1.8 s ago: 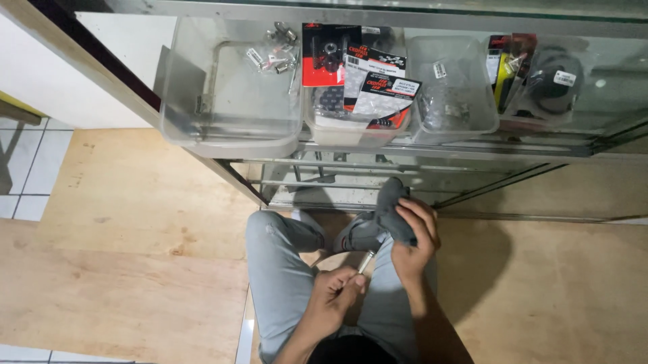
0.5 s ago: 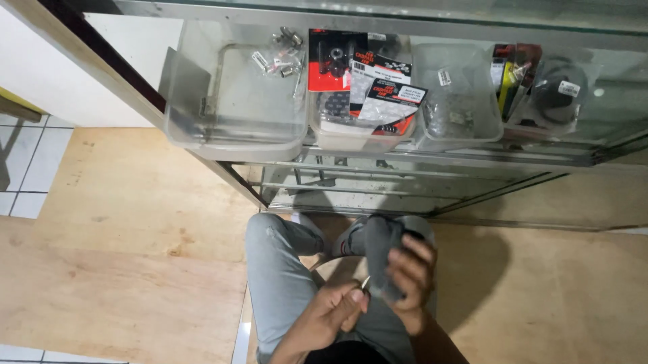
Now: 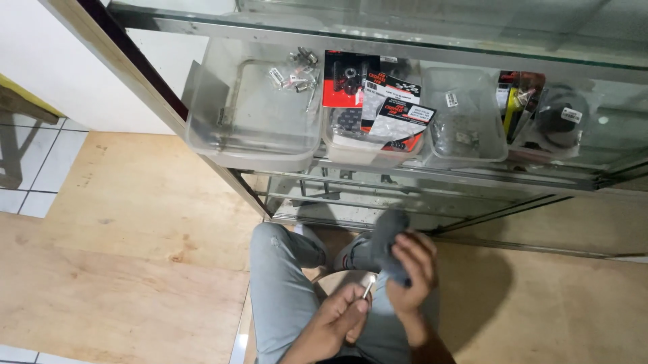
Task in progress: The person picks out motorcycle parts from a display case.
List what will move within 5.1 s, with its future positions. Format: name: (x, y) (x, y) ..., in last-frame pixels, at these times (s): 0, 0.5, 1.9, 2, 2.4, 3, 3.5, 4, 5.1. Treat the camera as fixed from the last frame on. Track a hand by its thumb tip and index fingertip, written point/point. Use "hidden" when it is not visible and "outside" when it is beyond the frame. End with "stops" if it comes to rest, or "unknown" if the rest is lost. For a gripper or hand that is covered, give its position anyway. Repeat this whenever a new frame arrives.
dark gray cloth: (390, 243) (404, 231) (365, 238) (366, 237) (368, 240) (373, 237) (363, 272) (360, 287) (369, 256)
long silver bolt: (369, 287) (380, 288) (432, 134) stops
small clear parts packet with barcode label: (224, 115) (224, 115) hidden hidden hidden (257, 195) (332, 254) (339, 263) (342, 276)
left hand: (362, 303)/(365, 309) (380, 296)/(380, 298) (334, 216)/(323, 209) (271, 133)/(264, 147) (233, 107)/(229, 108) (264, 206)/(257, 180) (316, 253)/(327, 232) (329, 261)/(344, 245) (324, 264)/(343, 257)
right hand: (389, 253)/(396, 245) (407, 249)/(410, 234) (377, 251)/(374, 230) (378, 251)/(373, 229) (379, 251)/(374, 230) (382, 249)/(377, 229) (365, 314)/(362, 296) (373, 290)/(377, 290) (373, 270)/(369, 264)

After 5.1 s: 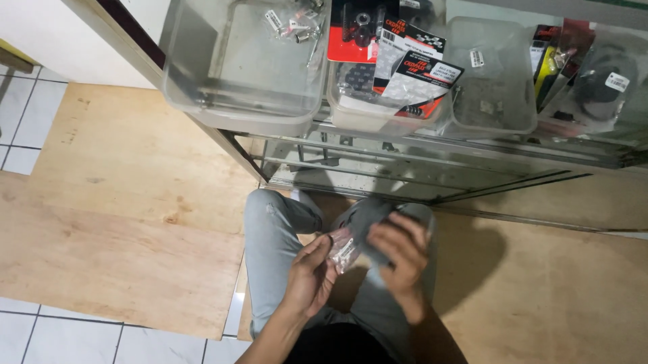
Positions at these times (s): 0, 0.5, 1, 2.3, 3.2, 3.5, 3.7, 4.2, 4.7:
dark gray cloth: (373, 231) (385, 221) (388, 223) (367, 235) (358, 250) (364, 246) (366, 241) (368, 244) (381, 222)
right hand: (376, 245)/(372, 239) (377, 245)/(384, 234) (383, 246)/(384, 234) (359, 260)/(361, 248) (346, 276)/(348, 264) (364, 264)/(363, 254) (355, 265)/(360, 250) (357, 269)/(362, 253) (379, 245)/(382, 235)

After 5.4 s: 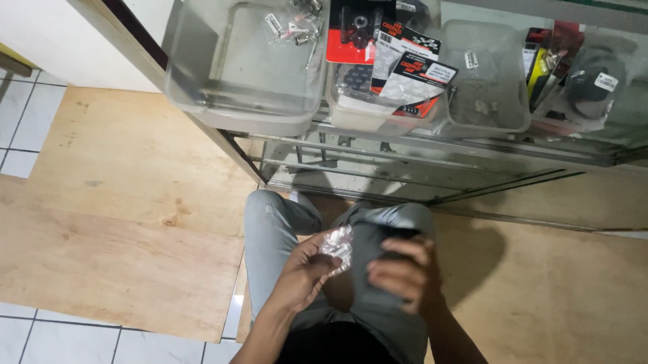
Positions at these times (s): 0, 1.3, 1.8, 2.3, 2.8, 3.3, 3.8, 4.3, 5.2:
dark gray cloth: (377, 263) (352, 267) (350, 269) (342, 245) (346, 248) (342, 263) (330, 280) (348, 244) (338, 238)
small clear parts packet with barcode label: (337, 248) (325, 264) (326, 252) (328, 241) (330, 228) (325, 228) (319, 236) (282, 99) (419, 108)
left hand: (332, 269)/(342, 235) (342, 284)/(352, 259) (344, 280)/(354, 262) (327, 252)/(335, 227) (320, 233)/(332, 215) (313, 231)/(330, 216) (300, 231)/(321, 217) (278, 75)/(279, 76) (487, 92)/(485, 87)
right hand: (392, 281)/(391, 262) (357, 283)/(356, 275) (349, 297)/(351, 287) (345, 266)/(347, 249) (347, 264)/(351, 251) (339, 284)/(336, 267) (343, 298)/(332, 288) (353, 247)/(347, 235) (350, 245)/(341, 229)

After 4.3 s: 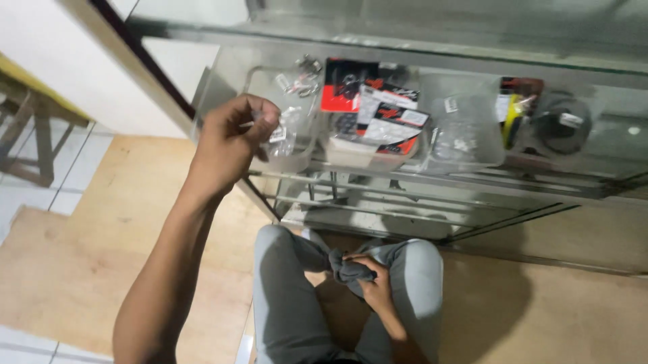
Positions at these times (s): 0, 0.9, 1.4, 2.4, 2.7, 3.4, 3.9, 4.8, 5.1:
dark gray cloth: (350, 270) (342, 265) (350, 260) (357, 259) (365, 259) (369, 246) (366, 256) (364, 264) (347, 286)
small clear parts packet with barcode label: (277, 134) (399, 141) (454, 144) stops
small clear parts packet with barcode label: (302, 86) (302, 86) (302, 86) (254, 136) (292, 232) (327, 254) (336, 264) (343, 281) (341, 272)
left hand: (273, 116)/(275, 117) (468, 126)/(468, 121) (290, 162)/(278, 153) (238, 129)/(260, 122) (283, 230)/(295, 221) (326, 270)/(335, 248) (331, 278)/(341, 258) (339, 290)/(350, 272) (337, 295)/(349, 272)
right hand: (356, 273)/(349, 261) (354, 273)/(345, 256) (354, 261)/(351, 248) (360, 261)/(363, 245) (367, 263)/(370, 246) (372, 269)/(364, 258) (355, 283)/(360, 267) (356, 291)/(357, 276) (348, 307)/(344, 294)

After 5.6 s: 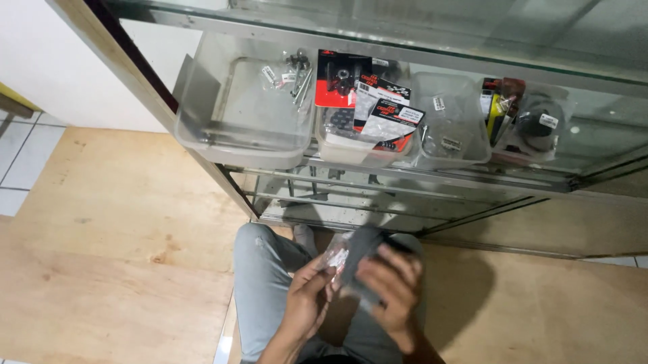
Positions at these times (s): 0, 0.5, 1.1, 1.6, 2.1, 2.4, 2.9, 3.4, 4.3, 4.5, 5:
dark gray cloth: (364, 259) (374, 244) (384, 246) (374, 253) (359, 272) (389, 236) (386, 246) (382, 251) (381, 250) (364, 283) (360, 287)
small clear parts packet with barcode label: (337, 257) (336, 253) (333, 256) (337, 263) (332, 262) (338, 265) (337, 265) (334, 262) (342, 272) (336, 271) (332, 271)
left hand: (330, 273)/(340, 251) (326, 271)/(332, 256) (328, 268)/(336, 245) (326, 282)/(337, 257) (333, 288)/(341, 253) (333, 285)/(340, 262) (334, 283)/(342, 255) (331, 281)/(340, 253) (333, 294)/(345, 264) (333, 293)/(345, 270) (331, 291)/(346, 269)
right hand: (355, 286)/(361, 273) (363, 275)/(366, 261) (378, 255)/(387, 245) (371, 264)/(384, 253) (350, 294)/(357, 280) (389, 256)/(386, 243) (386, 258)/(390, 250) (376, 261)/(387, 253) (370, 278)/(376, 260) (390, 316)/(373, 296) (387, 319)/(368, 296)

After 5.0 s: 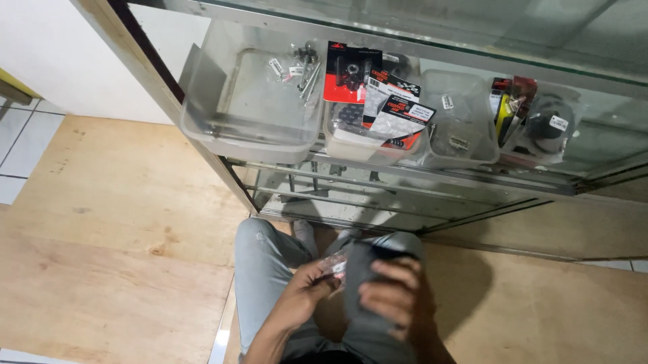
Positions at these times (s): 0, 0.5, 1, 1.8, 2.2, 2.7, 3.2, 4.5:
dark gray cloth: (367, 283) (363, 277) (354, 284) (383, 233) (392, 225) (394, 223) (388, 231) (372, 248)
small clear parts packet with barcode label: (336, 267) (334, 263) (340, 248) (349, 228) (344, 225) (343, 228) (342, 221) (348, 241)
left hand: (335, 286)/(350, 266) (337, 283)/(351, 253) (336, 287)/(353, 265) (344, 239)/(353, 219) (333, 229)/(348, 215) (341, 239)/(347, 215) (339, 233)/(346, 213) (351, 249)/(360, 227)
right hand: (393, 316)/(374, 293) (385, 295)/(373, 276) (362, 304)/(355, 291) (389, 247)/(387, 232) (390, 239)/(386, 230) (393, 233)/(393, 225) (393, 240)/(391, 230) (366, 264)/(368, 259)

